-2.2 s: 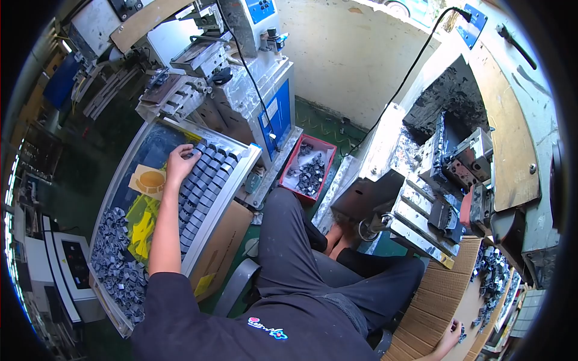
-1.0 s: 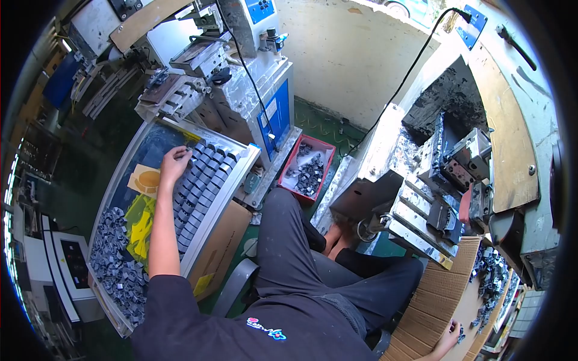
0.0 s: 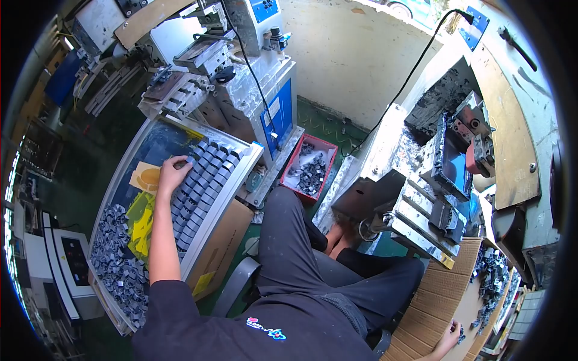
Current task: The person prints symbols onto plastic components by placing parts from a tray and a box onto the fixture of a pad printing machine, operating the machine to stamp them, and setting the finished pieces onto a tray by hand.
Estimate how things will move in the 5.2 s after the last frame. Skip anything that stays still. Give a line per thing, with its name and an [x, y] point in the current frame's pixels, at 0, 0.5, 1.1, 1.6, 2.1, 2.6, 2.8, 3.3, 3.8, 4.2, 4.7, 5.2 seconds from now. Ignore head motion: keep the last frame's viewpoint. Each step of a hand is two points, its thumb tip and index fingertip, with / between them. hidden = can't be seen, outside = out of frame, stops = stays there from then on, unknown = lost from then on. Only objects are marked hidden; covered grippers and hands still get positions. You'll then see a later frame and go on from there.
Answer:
small gray plastic part: [182, 163] [184, 162] [194, 155] [194, 155] [194, 155] hidden hidden hidden hidden hidden hidden hidden
small gray plastic part: [452, 219] [452, 219] [452, 219] [452, 219] [452, 219] [452, 219] [452, 219] [452, 219] [452, 219] [452, 219] [452, 219] [451, 197]
small gray plastic part: [453, 328] [453, 327] [450, 334] [456, 331] [460, 319] [465, 320] [457, 316] [450, 314] [449, 314] [448, 316] [465, 305] [446, 207]
left hand: [190, 164]/[186, 158] [193, 164]/[188, 156] [180, 148]/[179, 147] [312, 233]/[311, 228] [314, 242]/[313, 238] [316, 246]/[314, 241] [320, 248]/[318, 244] [325, 250]/[324, 246] [342, 223]/[345, 220] [422, 223]/[431, 211] [455, 242]/[463, 216] [457, 208]/[455, 195]
right hand: [452, 322]/[454, 322] [452, 322]/[453, 323] [447, 326]/[447, 330] [465, 323]/[461, 328] [463, 321]/[467, 315] [463, 322]/[465, 323] [457, 323]/[461, 324] [456, 328]/[463, 319] [456, 328]/[464, 318] [456, 328]/[463, 318] [466, 311]/[476, 312] [454, 234]/[462, 227]

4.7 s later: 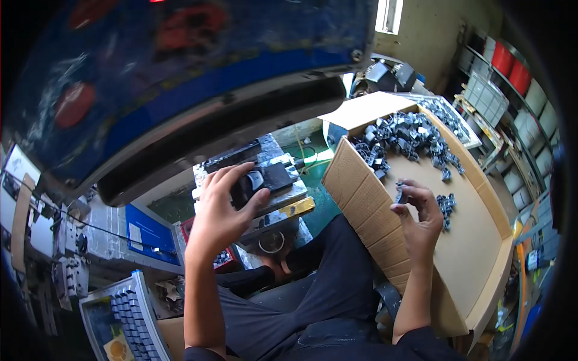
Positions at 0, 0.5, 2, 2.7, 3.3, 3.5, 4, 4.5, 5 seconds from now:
small gray plastic part: [256, 179] [231, 167] [116, 330] [117, 329] [116, 328] [117, 328] hidden hidden hidden
small gray plastic part: [400, 192] [261, 170] hidden [263, 173] stops
small gray plastic part: hidden hidden hidden hidden hidden hidden hidden [440, 248] [406, 203]
left hand: [264, 193]/[249, 166] [225, 173]/[223, 164] [117, 325]/[113, 324] [120, 324]/[116, 323] [120, 324]/[115, 322] [120, 324]/[116, 322] [102, 306]/[99, 303] [228, 202]/[223, 184] [251, 200]/[235, 174]
right hand: [391, 204]/[404, 189] [260, 188]/[255, 175] [370, 185]/[356, 168] [390, 181]/[382, 167] [410, 177]/[403, 167] [413, 179]/[407, 168] [409, 214]/[409, 206] [437, 252]/[438, 242] [394, 204]/[407, 194]

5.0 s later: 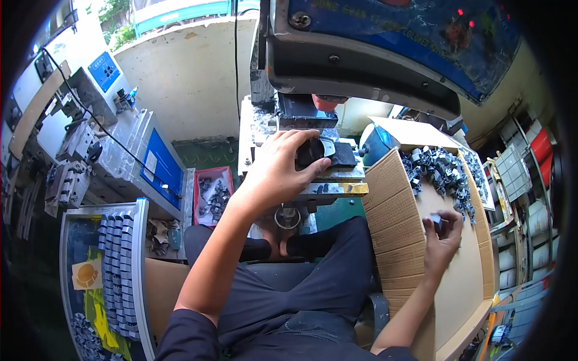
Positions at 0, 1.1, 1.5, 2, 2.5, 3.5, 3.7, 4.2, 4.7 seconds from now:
small gray plastic part: [328, 147] [328, 147] [328, 147] [328, 147] [328, 147] [311, 135] [307, 130] [307, 129] [299, 127]
small gray plastic part: [436, 221] [374, 184] [362, 186] [371, 196] [359, 189] [382, 182] [347, 154] [326, 140] [325, 148]
left hand: [327, 164]/[316, 135] [322, 165]/[308, 135] [322, 165]/[309, 136] [323, 165]/[310, 136] [328, 166]/[320, 137] [315, 147]/[301, 129] [310, 141]/[294, 127] stops
right hand: [427, 219]/[440, 214] [377, 194]/[380, 179] [372, 198]/[364, 177] [385, 206]/[371, 188] [376, 200]/[362, 181] [382, 195]/[388, 177] [347, 171]/[353, 155] [324, 161]/[332, 146] [356, 345]/[315, 343]

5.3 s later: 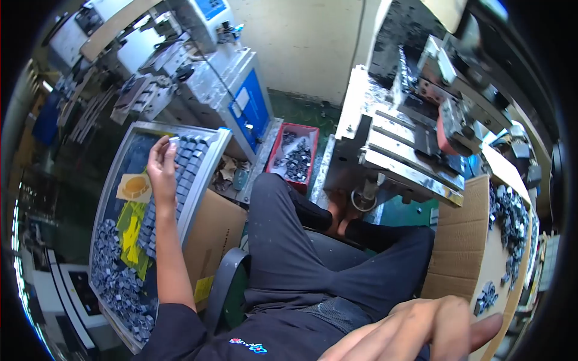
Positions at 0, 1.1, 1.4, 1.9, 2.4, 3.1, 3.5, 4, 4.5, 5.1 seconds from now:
small gray plastic part: [173, 142] [155, 174] [157, 173] hidden hidden hidden hidden hidden hidden hidden
small gray plastic part: hidden hidden hidden hidden hidden hidden [482, 285] [484, 250] [498, 244] [459, 144]
left hand: [170, 146]/[168, 138] [160, 173]/[156, 169] [160, 173]/[156, 169] [191, 155]/[195, 155] [322, 219]/[321, 215] [323, 224]/[324, 222] [329, 225]/[329, 224] [341, 198]/[344, 198] [434, 115]/[440, 106] [449, 155]/[443, 130]
right hand: [497, 315]/outside [477, 225]/[446, 185] [474, 222]/[444, 189] [497, 235]/[501, 224] [473, 307]/[468, 303] [483, 315]/[495, 305] [484, 285]/[491, 275] [491, 252]/[500, 240] [500, 246]/[505, 249] [472, 157]/[474, 144]

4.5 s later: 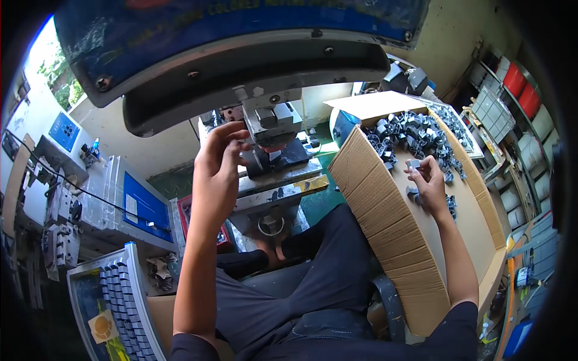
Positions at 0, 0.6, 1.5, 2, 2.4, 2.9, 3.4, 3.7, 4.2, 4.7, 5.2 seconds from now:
small gray plastic part: [272, 151] [272, 151] [250, 134] [194, 176] [95, 301] [108, 316] [108, 314] [108, 311] [108, 310] [106, 305] [108, 304]
small gray plastic part: [413, 165] [305, 127] [276, 137] [287, 135] [285, 128] stops
left hand: [235, 141]/[241, 126] [274, 160]/[259, 142] [245, 137]/[242, 135] [184, 194]/[180, 180] [94, 305]/[93, 298] [107, 317]/[104, 316] [111, 313]/[106, 310] [110, 312]/[107, 310] [109, 312]/[105, 309] [108, 308]/[103, 304] [111, 307]/[105, 303]
right hand: [411, 169]/[419, 168] [305, 138]/[299, 125] [273, 139]/[274, 140] [272, 148]/[276, 145] [280, 147]/[274, 141] [282, 150]/[276, 143] [348, 115]/[338, 108] [396, 126]/[393, 119] [434, 183]/[433, 176] stops

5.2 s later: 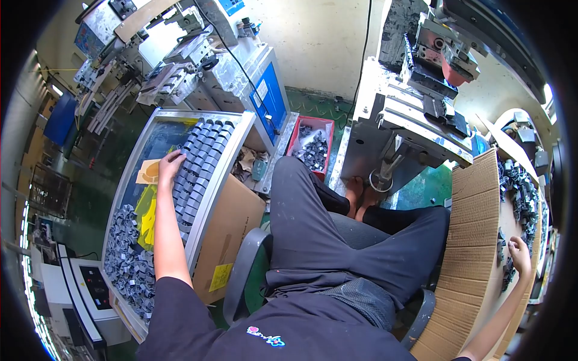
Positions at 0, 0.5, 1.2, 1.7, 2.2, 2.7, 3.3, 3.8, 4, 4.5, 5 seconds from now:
small gray plastic part: hidden hidden [516, 255] [516, 254] [515, 254] [516, 253] [516, 255] [511, 260] [513, 258] [523, 241] [511, 148]
left hand: [185, 156]/[180, 151] [178, 151]/[178, 150] [176, 145]/[176, 144] [150, 147]/[152, 146] [170, 152]/[168, 148] [182, 160]/[176, 153] [182, 156]/[176, 151] [181, 153]/[177, 152] [175, 152]/[176, 152] [261, 92]/[258, 91] [454, 119]/[445, 98]
right hand: [511, 244]/[512, 240] [510, 251]/[514, 244] [513, 256]/[516, 254] [513, 254]/[516, 253] [513, 254]/[515, 254] [512, 254]/[516, 253] [512, 254]/[515, 254] [510, 258]/[514, 257] [511, 260]/[515, 259] [520, 244]/[525, 238] [519, 152]/[516, 146]

